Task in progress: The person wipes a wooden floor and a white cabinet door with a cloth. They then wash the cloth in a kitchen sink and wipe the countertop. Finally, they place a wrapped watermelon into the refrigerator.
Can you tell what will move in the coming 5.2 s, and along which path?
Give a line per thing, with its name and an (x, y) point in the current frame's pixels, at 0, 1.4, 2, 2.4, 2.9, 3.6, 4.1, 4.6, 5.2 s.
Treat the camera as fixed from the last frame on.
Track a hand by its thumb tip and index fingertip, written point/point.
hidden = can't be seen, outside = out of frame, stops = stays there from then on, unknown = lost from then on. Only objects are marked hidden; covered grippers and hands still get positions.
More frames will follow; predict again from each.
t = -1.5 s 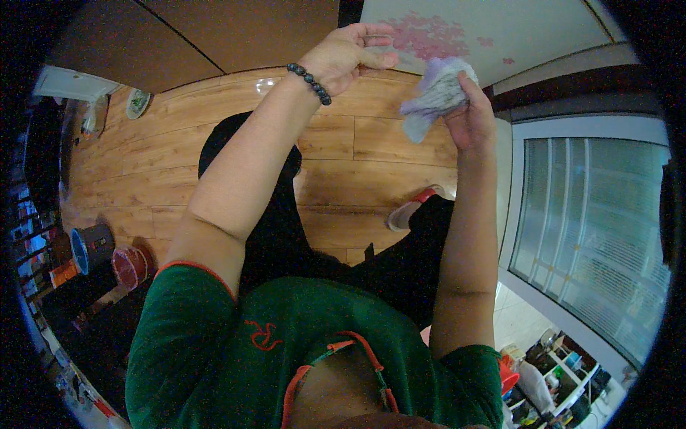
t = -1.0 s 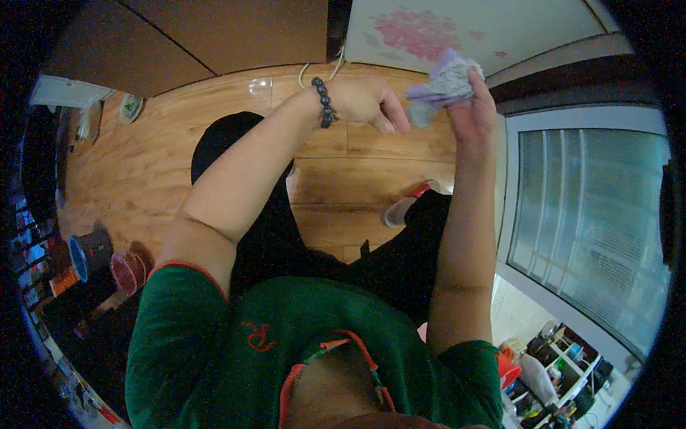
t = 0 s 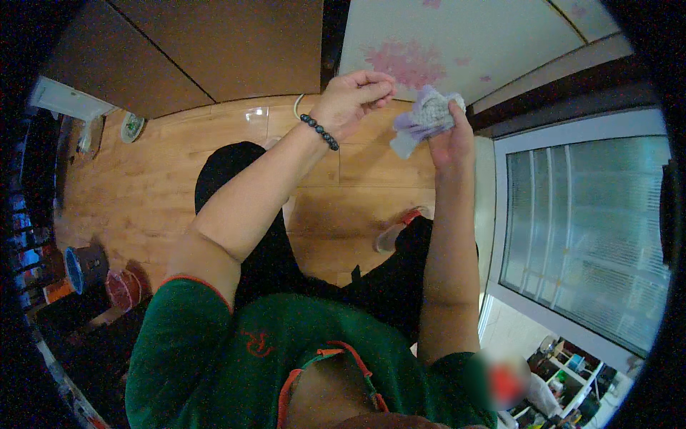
white and purple cloth: (428, 116) outside (380, 51) (365, 66) (489, 24) (508, 52) (501, 77) (487, 25) (564, 33)
left hand: (385, 86)/(389, 81) (282, 76)/(287, 83) (273, 66)/(272, 82) (281, 81)/(275, 96) (275, 80)/(269, 94) (302, 86)/(294, 94) (320, 94)/(315, 103) (350, 107)/(346, 113) (354, 99)/(355, 102)
right hand: (453, 101)/(443, 94) outside (396, 54)/(383, 39) (364, 80)/(350, 68) (461, 45)/(465, 34) (493, 46)/(493, 45) (504, 63)/(499, 61) (479, 18)/(486, 19) (554, 21)/(554, 19)

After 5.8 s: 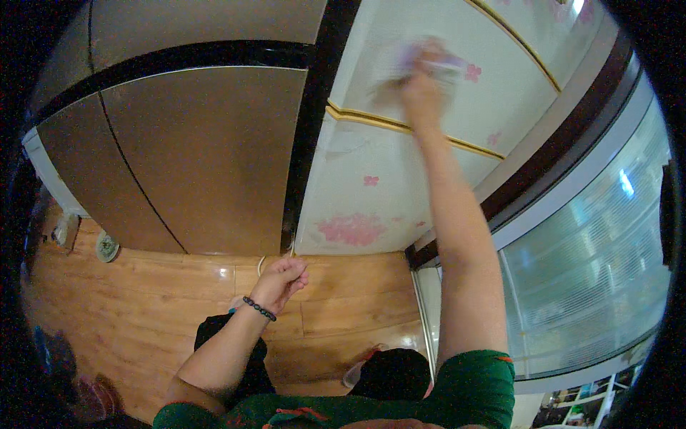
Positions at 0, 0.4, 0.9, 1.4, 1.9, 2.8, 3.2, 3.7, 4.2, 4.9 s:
white and purple cloth: (427, 64) (429, 8) (472, 81) (480, 100) (379, 129) (389, 171) (344, 113) (467, 180) (353, 168) (375, 199)
left hand: (300, 263)/(303, 267) (296, 266)/(298, 268) (298, 264)/(299, 266) (294, 264)/(296, 267) (294, 258)/(296, 262) (291, 255)/(292, 257) (290, 256)/(290, 260) (290, 261)/(292, 265) (290, 259)/(290, 262) (296, 257)/(299, 260)
right hand: (411, 77)/(427, 53) (403, 13)/(412, 3) (434, 92)/(437, 85) (465, 103)/(471, 97) (390, 138)/(379, 124) (395, 170)/(398, 155) (356, 112)/(355, 102) (469, 167)/(475, 163) (360, 171)/(357, 162) (391, 179)/(390, 168)

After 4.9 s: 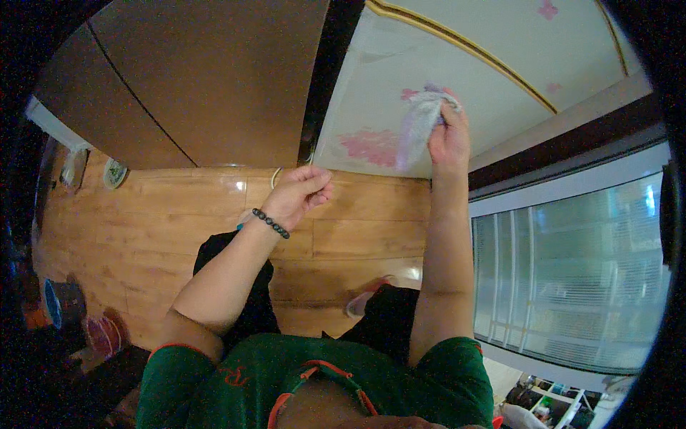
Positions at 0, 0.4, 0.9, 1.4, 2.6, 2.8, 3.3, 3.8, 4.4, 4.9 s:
white and purple cloth: (422, 120) (402, 104) (318, 123) (367, 195) (363, 212) (360, 213) (373, 212) (381, 200) (372, 194) (377, 199)
left hand: (325, 174)/(328, 178) (329, 175)/(330, 179) (307, 156)/(313, 157) (328, 157)/(332, 158) (360, 197)/(367, 183) (358, 193)/(360, 191) (355, 185)/(356, 188) (344, 171)/(344, 175) (345, 169)/(347, 168) (343, 165)/(350, 146)
right hand: (445, 103)/(444, 90) (403, 91)/(413, 90) (327, 123)/(333, 111) (386, 188)/(386, 171) (372, 196)/(376, 184) (369, 194)/(372, 185) (391, 189)/(387, 189) (410, 186)/(397, 183) (389, 192)/(384, 164) (407, 171)/(393, 158)

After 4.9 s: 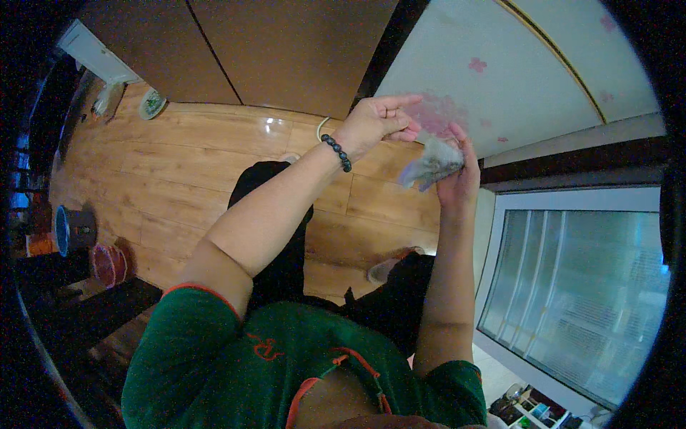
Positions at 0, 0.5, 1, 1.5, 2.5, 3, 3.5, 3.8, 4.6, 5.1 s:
white and purple cloth: (433, 162) (417, 184) (422, 178) (421, 181) (417, 178) (418, 173) (420, 179) (409, 185) (403, 186) (403, 185)
left hand: (409, 119)/(417, 102) (414, 141)/(428, 122) (411, 134)/(420, 118) (412, 135)/(424, 114) (411, 140)/(420, 114) (414, 149)/(427, 127) (413, 144)/(418, 118) (419, 152)/(425, 138) (407, 125)/(408, 123) (403, 117)/(405, 121)
right hand: (468, 140)/(455, 125) (425, 142)/(417, 138) (441, 141)/(436, 140) (444, 141)/(435, 141) (417, 146)/(423, 132) (435, 142)/(436, 142) (442, 143)/(436, 144) (427, 146)/(424, 149) (419, 144)/(408, 137) (413, 146)/(408, 146)

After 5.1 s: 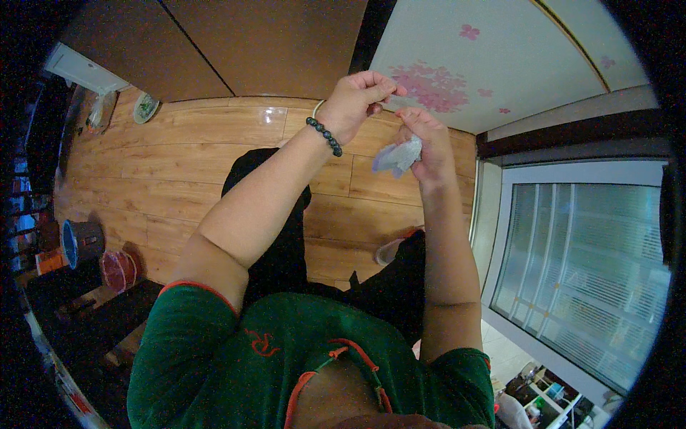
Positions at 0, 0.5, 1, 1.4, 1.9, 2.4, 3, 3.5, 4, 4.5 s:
white and purple cloth: (399, 156) (408, 153) (426, 143) (425, 167) (518, 53) (469, 80) (556, 109) (493, 134) (486, 116) (418, 48)
left hand: (392, 83)/(394, 88) (397, 105)/(395, 105) (386, 94)/(387, 98) (385, 89)/(385, 94) (381, 98)/(379, 105) (377, 110)/(376, 116) (377, 100)/(372, 109) (384, 100)/(377, 107) (395, 91)/(387, 101) (404, 93)/(394, 103)
right hand: (406, 113)/(401, 114) (408, 114)/(405, 118) (450, 116)/(448, 113) (431, 162)/(431, 150) (521, 52)/(523, 51) (465, 82)/(475, 82) (549, 109)/(557, 115) (495, 133)/(498, 131) (484, 113)/(493, 116) (416, 57)/(424, 48)

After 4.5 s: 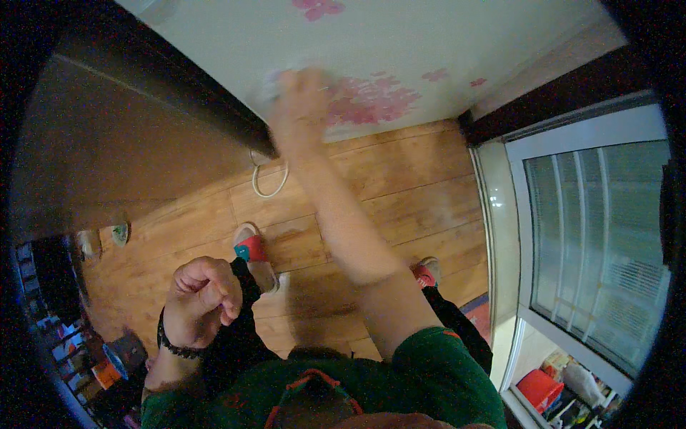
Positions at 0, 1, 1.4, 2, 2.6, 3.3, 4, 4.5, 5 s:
white and purple cloth: (281, 82) (383, 129) (370, 132) (287, 130) (297, 137) (466, 110) (452, 107) (301, 138) (270, 127)
left hand: (217, 284)/(220, 294) (198, 289)/(204, 301) (197, 309)/(203, 316) (199, 300)/(208, 310) (186, 288)/(193, 293) (161, 265)/(166, 273) (148, 237)/(154, 245) (153, 256)/(159, 272) (152, 263)/(160, 274)
right hand: (289, 94)/(288, 77) (390, 129)/(391, 122) (377, 122)/(375, 120) (288, 142)/(292, 127) (302, 129)/(305, 123) (461, 102)/(463, 100) (439, 96)/(442, 94) (300, 129)/(302, 125) (275, 137)/(271, 114)

